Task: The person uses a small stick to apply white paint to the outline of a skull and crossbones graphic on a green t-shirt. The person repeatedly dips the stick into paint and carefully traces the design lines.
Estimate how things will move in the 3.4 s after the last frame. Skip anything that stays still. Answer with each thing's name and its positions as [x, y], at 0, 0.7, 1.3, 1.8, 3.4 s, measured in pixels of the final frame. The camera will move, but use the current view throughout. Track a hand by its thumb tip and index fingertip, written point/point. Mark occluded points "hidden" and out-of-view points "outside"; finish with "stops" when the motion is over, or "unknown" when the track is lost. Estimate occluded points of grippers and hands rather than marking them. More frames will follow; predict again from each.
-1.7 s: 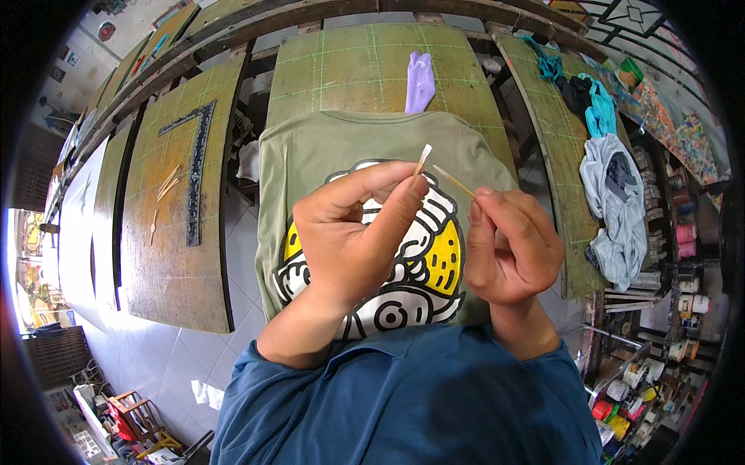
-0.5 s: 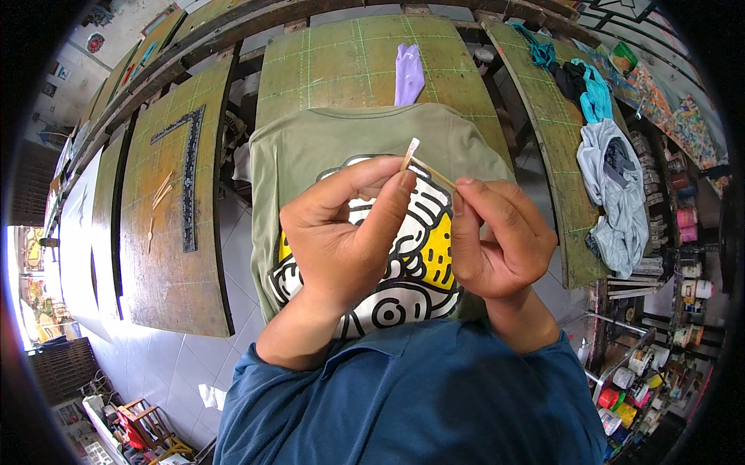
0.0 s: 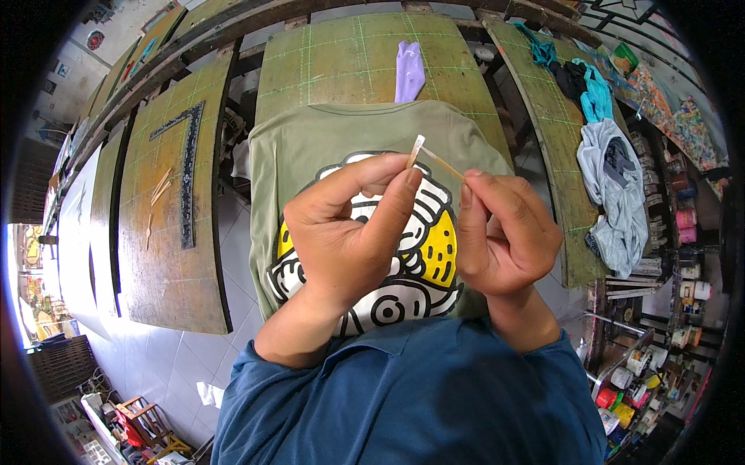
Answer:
thin pointed wooden stick: [445, 165] [458, 159] [456, 164] [446, 165] [432, 143]
left hand: [412, 176]/[405, 158] [414, 176]/[410, 161] [415, 178]/[412, 162] [411, 173]/[406, 157] [310, 125]/[310, 118]
right hand: [467, 183]/[466, 168] [471, 180]/[474, 169] [475, 178]/[477, 165] [465, 179]/[468, 165] [441, 160]/[436, 154]

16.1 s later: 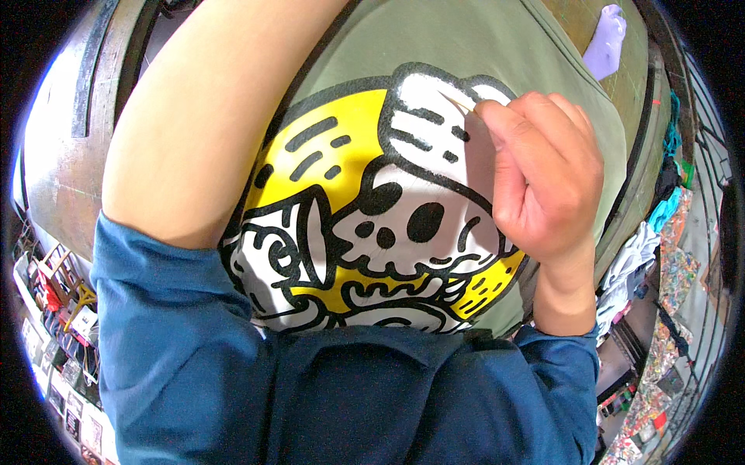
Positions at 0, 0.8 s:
thin pointed wooden stick: [463, 99] [550, 242]
right hand: [496, 148]/[484, 116] [534, 259]/[540, 240]

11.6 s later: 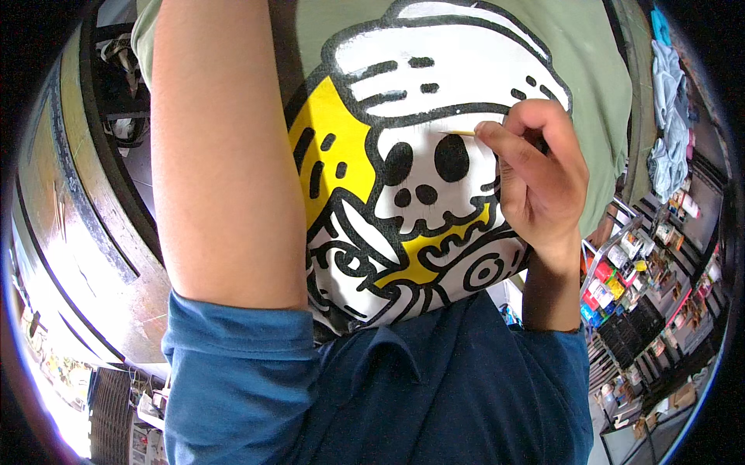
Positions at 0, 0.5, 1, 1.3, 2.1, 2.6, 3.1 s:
thin pointed wooden stick: [463, 133] [465, 136] [513, 114] [534, 106] [599, 112] [577, 123] [563, 122]
right hand: [500, 150]/[482, 132] [497, 159]/[484, 131] [532, 126]/[524, 110] [544, 119]/[543, 106] [599, 125]/[607, 117] [584, 145]/[593, 136] [568, 142]/[574, 133]

